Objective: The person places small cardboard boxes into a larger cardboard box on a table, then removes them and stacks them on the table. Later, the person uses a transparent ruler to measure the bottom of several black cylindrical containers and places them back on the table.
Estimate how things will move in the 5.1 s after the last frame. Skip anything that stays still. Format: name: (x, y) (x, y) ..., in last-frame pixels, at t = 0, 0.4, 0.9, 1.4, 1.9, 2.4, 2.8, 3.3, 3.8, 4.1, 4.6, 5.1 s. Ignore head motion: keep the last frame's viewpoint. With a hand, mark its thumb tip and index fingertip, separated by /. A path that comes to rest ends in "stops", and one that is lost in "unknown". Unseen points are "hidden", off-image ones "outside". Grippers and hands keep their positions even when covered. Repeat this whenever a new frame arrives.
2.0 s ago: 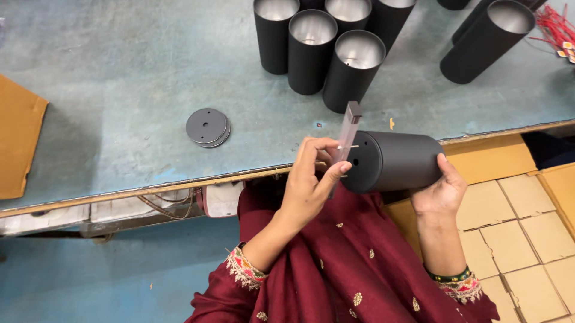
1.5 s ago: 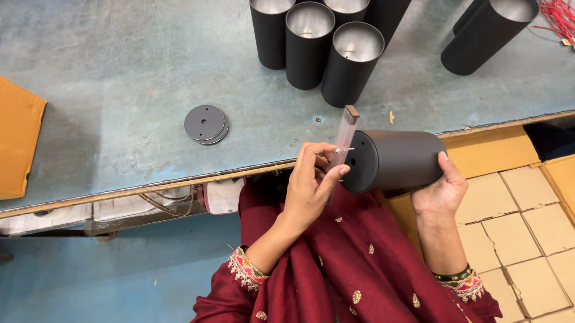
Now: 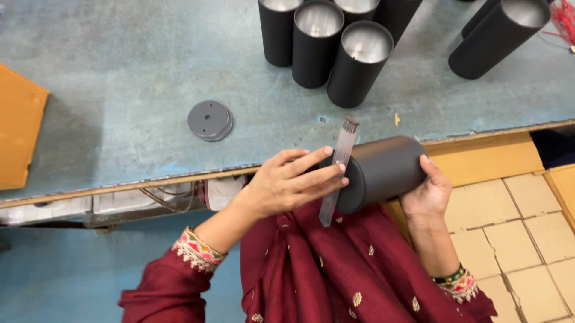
transparent ruler with pins: (339, 172) (329, 178) (336, 179) (331, 184) (271, 151) (212, 96) (195, 139) (199, 141) (245, 135) (313, 132) (323, 142) (324, 147)
black cylindrical container: (381, 172) (379, 162) (375, 163) (377, 164) (376, 143) (450, 147) (472, 90) (501, 47) stops
black cylindrical container: (358, 65) (358, 65) (358, 65) (358, 65) (358, 65) (358, 65) (358, 65) (358, 65) (374, 104) (366, 142) (366, 148) (363, 151)
round black lid with holes: (347, 182) (335, 167) (329, 172) (330, 172) (270, 144) (220, 121) (213, 121) stops
round black lid with holes: hidden hidden hidden hidden hidden hidden hidden hidden (335, 109) (336, 142) (335, 149) (332, 152)
left hand: (322, 178)/(346, 179) (322, 163)/(312, 141) (326, 184)/(319, 162) (321, 189)/(320, 166) (257, 149)/(272, 141) (215, 104)/(201, 103) (183, 133)/(201, 128) (189, 141)/(203, 130) (246, 136)/(242, 129) (314, 144)/(308, 125) (321, 157)/(316, 137) (323, 160)/(317, 140)
right hand: (425, 158)/(415, 149) (425, 158)/(416, 143) (421, 156)/(413, 142) (424, 156)/(417, 140) (418, 145)/(415, 142) (484, 146)/(482, 146) (460, 90)/(477, 84) (372, 74)/(392, 30) (401, 86)/(398, 86) (406, 132)/(396, 127) (406, 135)/(396, 130) (401, 137)/(391, 132)

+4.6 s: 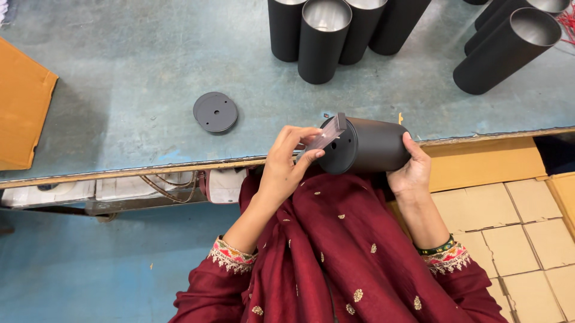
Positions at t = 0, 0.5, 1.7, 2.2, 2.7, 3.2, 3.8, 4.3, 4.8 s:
transparent ruler with pins: (323, 136) (324, 141) (324, 153) (312, 156) (306, 136) (267, 143) (222, 90) (179, 148) (202, 144)
black cylindrical container: (367, 145) (363, 148) (368, 145) (356, 147) (355, 133) (316, 126) (454, 109) (477, 76) (504, 39)
round black lid with holes: (336, 146) (333, 148) (334, 146) (318, 150) (308, 139) (259, 136) (225, 109) (214, 109) (214, 109)
left hand: (321, 151)/(317, 131) (323, 155)/(318, 134) (315, 163)/(325, 141) (306, 145)/(302, 130) (308, 143)/(298, 127) (257, 136)/(269, 132) (223, 98)/(209, 95) (163, 140)/(184, 136) (199, 142)/(203, 138)
right hand: (408, 135)/(398, 130) (402, 136)/(392, 131) (404, 134)/(398, 131) (395, 135)/(390, 130) (396, 120)/(391, 115) (339, 167)/(344, 150) (449, 128)/(472, 128) (466, 74)/(482, 67) (414, 24)/outside

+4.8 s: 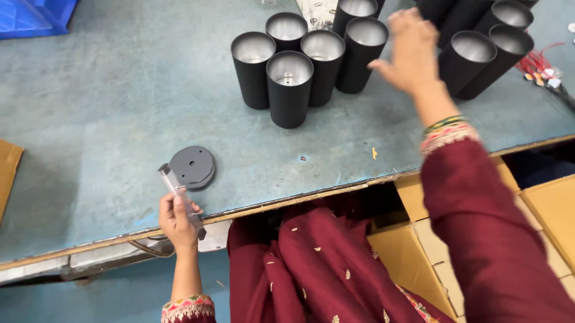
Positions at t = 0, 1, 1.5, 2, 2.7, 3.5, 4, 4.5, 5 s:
transparent ruler with pins: (181, 199) (308, 169) (310, 172) (309, 187) (312, 194) (305, 199) (309, 208) (303, 193) (287, 166)
black cylindrical container: (361, 56) (371, 169) (358, 178) (354, 181) (352, 183) (353, 182) (352, 182) (354, 176) (341, 167)
round black lid with holes: hidden (344, 168) (326, 180) (318, 191) (315, 194) (314, 194) (314, 194) (310, 185) (290, 178)
left hand: (177, 199)/(182, 192) (311, 179)/(305, 161) (310, 188)/(302, 170) (316, 198)/(308, 178) (316, 205)/(310, 183) (299, 206)/(307, 186) (301, 210)/(304, 187) (298, 203)/(303, 178) (286, 176)/(283, 164)
right hand: (374, 65)/(398, 20) (409, 165)/(398, 155) (396, 168)/(388, 159) (389, 171)/(381, 159) (386, 171)/(381, 161) (386, 172)/(379, 160) (385, 171)/(378, 160) (387, 168)/(383, 160) (368, 160)/(367, 156)

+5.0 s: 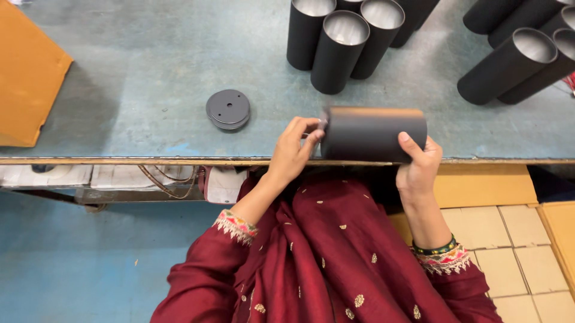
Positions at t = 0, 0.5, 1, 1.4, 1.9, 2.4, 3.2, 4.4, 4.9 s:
transparent ruler with pins: (322, 126) (277, 129) (238, 88) (183, 99) (184, 128) (183, 136) (197, 144) (203, 129) (234, 151)
black cylindrical container: (375, 135) (344, 118) (419, 127) (467, 119) (489, 83) (495, 52) (505, 49) stops
black cylindrical container: (410, 22) (410, 22) (410, 22) (410, 22) (410, 22) (410, 22) outside (367, 89) (395, 139)
black cylindrical container: (428, 11) (428, 11) (428, 11) (428, 11) (428, 11) (428, 11) outside (390, 68) (390, 68)
round black lid with holes: (325, 134) (276, 120) (236, 106) (227, 105) stops
left hand: (319, 135)/(318, 123) (268, 116)/(281, 114) (239, 95)/(225, 92) (174, 91)/(189, 88) (179, 125)/(184, 122) (175, 133)/(181, 131) (192, 142)/(195, 136) (199, 122)/(203, 117) (231, 143)/(237, 137)
right hand: (402, 134)/(402, 130) (365, 153)/(367, 144) (415, 148)/(429, 134) (455, 122)/(474, 117) (483, 80)/(500, 72) (494, 41)/(516, 25) outside (344, 114)/(361, 99) (405, 129)/(403, 130)

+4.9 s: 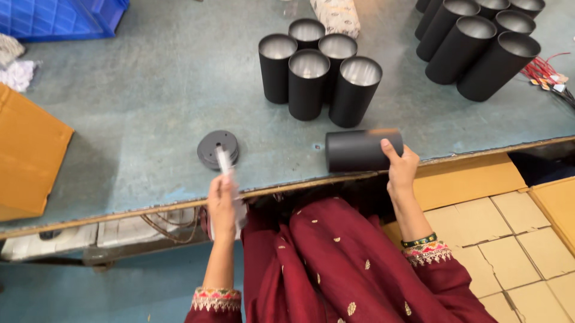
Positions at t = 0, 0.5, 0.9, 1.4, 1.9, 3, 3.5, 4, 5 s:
transparent ruler with pins: (230, 187) (311, 158) (316, 154) (322, 178) (322, 177) (303, 185) (305, 188) (300, 210) (215, 155)
black cylindrical container: (364, 151) (365, 156) (366, 158) (362, 166) (354, 168) (344, 171) (339, 167) (319, 162) (376, 155)
round black lid with holes: (329, 152) (337, 155) (341, 161) (332, 169) (321, 175) (310, 186) (304, 180) (271, 170) (217, 153)
left hand: (226, 179)/(231, 174) (315, 166)/(308, 151) (318, 164)/(312, 148) (320, 182)/(317, 164) (321, 185)/(317, 165) (301, 177)/(280, 158) (302, 192)/(295, 172) (289, 182)/(299, 180) (211, 146)/(218, 140)
right hand: (383, 139)/(383, 140) (403, 146)/(393, 142) (407, 147)/(396, 142) (403, 153)/(392, 149) (393, 155)/(383, 152) (380, 154)/(371, 156) (377, 149)/(367, 151) (330, 196)/(341, 182) (387, 186)/(398, 173)

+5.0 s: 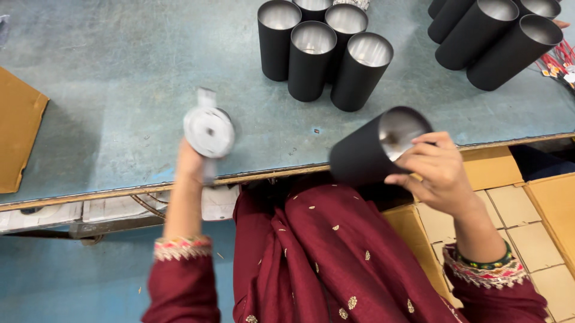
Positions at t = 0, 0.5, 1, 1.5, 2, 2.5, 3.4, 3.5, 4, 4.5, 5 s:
transparent ruler with pins: (208, 135) (200, 105) (261, 159) (261, 164) (266, 161) (279, 149) (320, 159) (317, 160) (315, 162) (317, 171) (317, 176)
black cylindrical container: (380, 147) (437, 123) (451, 95) (464, 56) (469, 59) stops
black cylindrical container: (361, 72) (361, 72) (361, 72) (361, 72) (359, 75) (366, 139) (360, 157) (359, 157) (358, 160) (354, 167) (358, 160)
left hand: (203, 124)/(211, 118) (204, 112)/(188, 112) (261, 147)/(266, 148) (263, 158)/(264, 156) (266, 156)/(268, 154) (283, 147)/(279, 137) (317, 169)/(324, 167) (312, 171)/(322, 170) (308, 175)/(320, 174) (312, 184)/(322, 176) (308, 177)/(312, 156)
right hand: (388, 181)/(402, 168) (432, 138)/(448, 130) (438, 89)/(456, 95) (437, 31)/(476, 0) (345, 80)/(362, 70) (402, 131)/(398, 131) (395, 142)/(386, 138) (394, 142)/(384, 138) (392, 143)/(383, 140) (389, 149)/(378, 146) (395, 146)/(387, 142)

